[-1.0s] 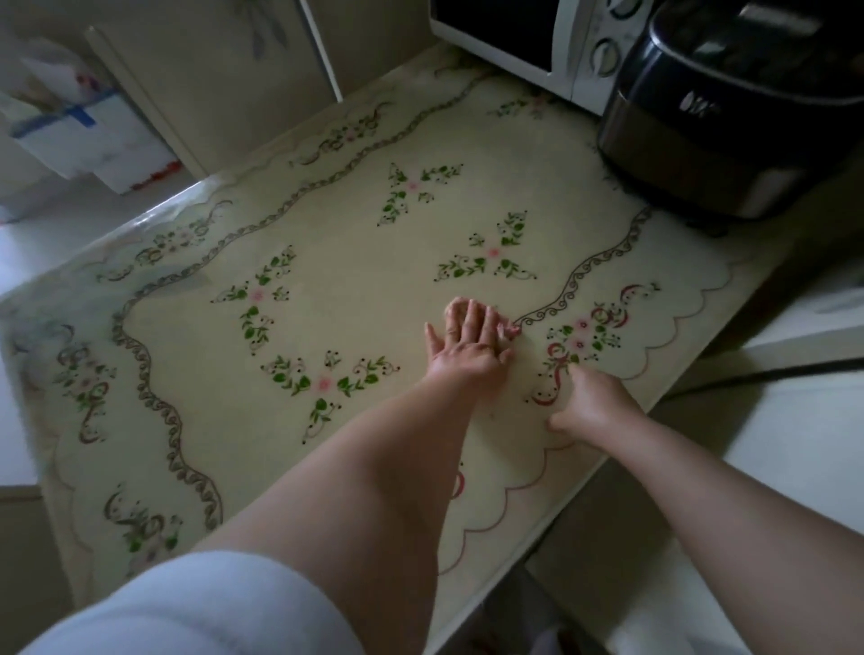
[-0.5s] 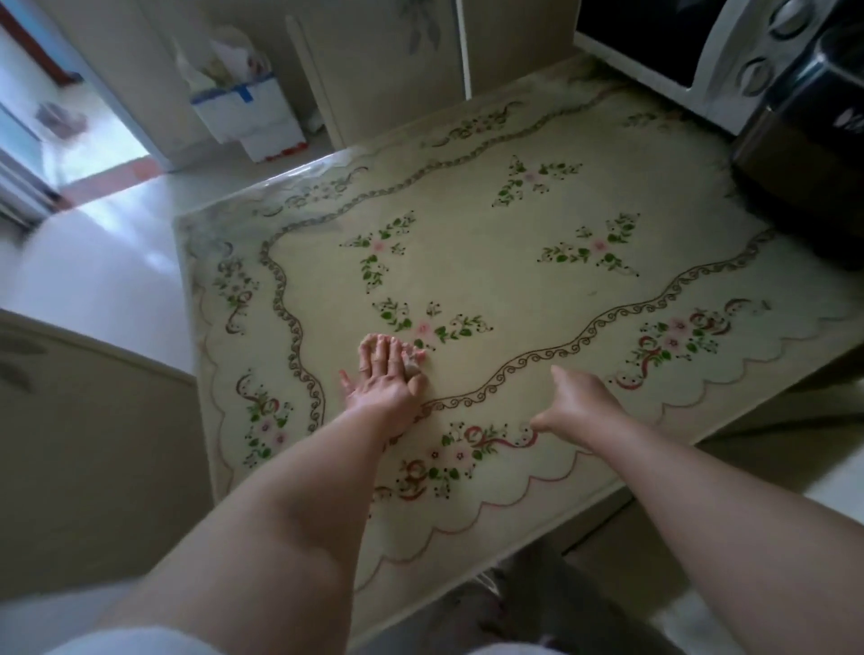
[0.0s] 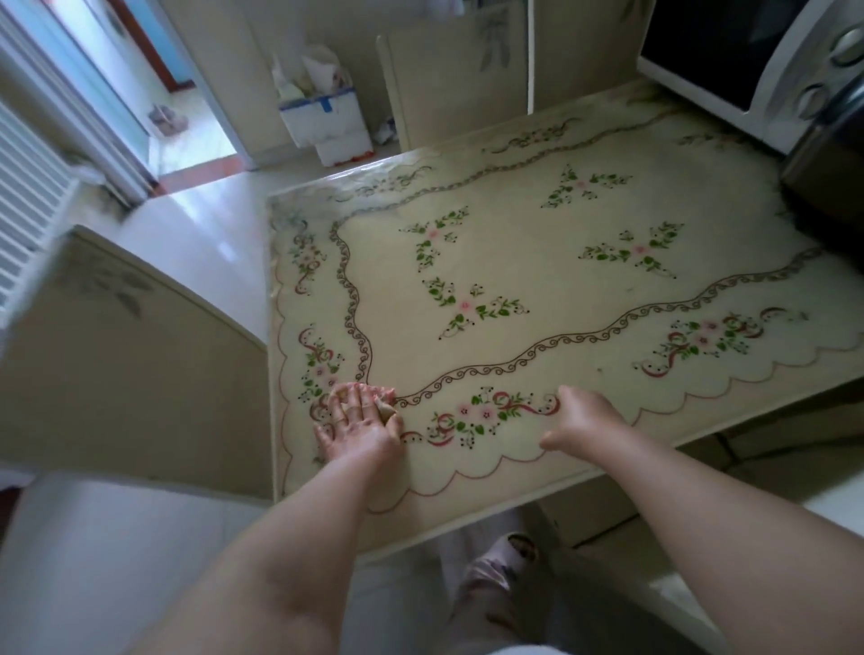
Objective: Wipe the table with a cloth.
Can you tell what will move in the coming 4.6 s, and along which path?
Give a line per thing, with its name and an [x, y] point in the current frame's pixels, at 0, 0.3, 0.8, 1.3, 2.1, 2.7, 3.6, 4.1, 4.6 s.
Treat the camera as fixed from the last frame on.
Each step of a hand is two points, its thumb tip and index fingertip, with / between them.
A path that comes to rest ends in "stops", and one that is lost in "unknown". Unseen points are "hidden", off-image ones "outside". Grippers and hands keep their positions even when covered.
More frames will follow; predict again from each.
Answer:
small pink cloth: [367, 409] [441, 396] [455, 311] [473, 277] [513, 312] [435, 437] [387, 437] [330, 377] [334, 460]
left hand: [395, 411]/[361, 382] [466, 409]/[446, 370] [475, 325]/[462, 296] [497, 290]/[479, 260] [538, 330]/[523, 293] [461, 465]/[447, 410] [403, 461]/[405, 409] [343, 396]/[340, 352] [350, 493]/[349, 432]
right hand: [543, 438]/[561, 403] [548, 442]/[566, 411] [568, 364]/[579, 339] [595, 367]/[612, 360] [641, 370]/[648, 361] [545, 426]/[524, 431] [442, 421]/[432, 438] [392, 407]/[377, 425] [371, 481]/[350, 509]

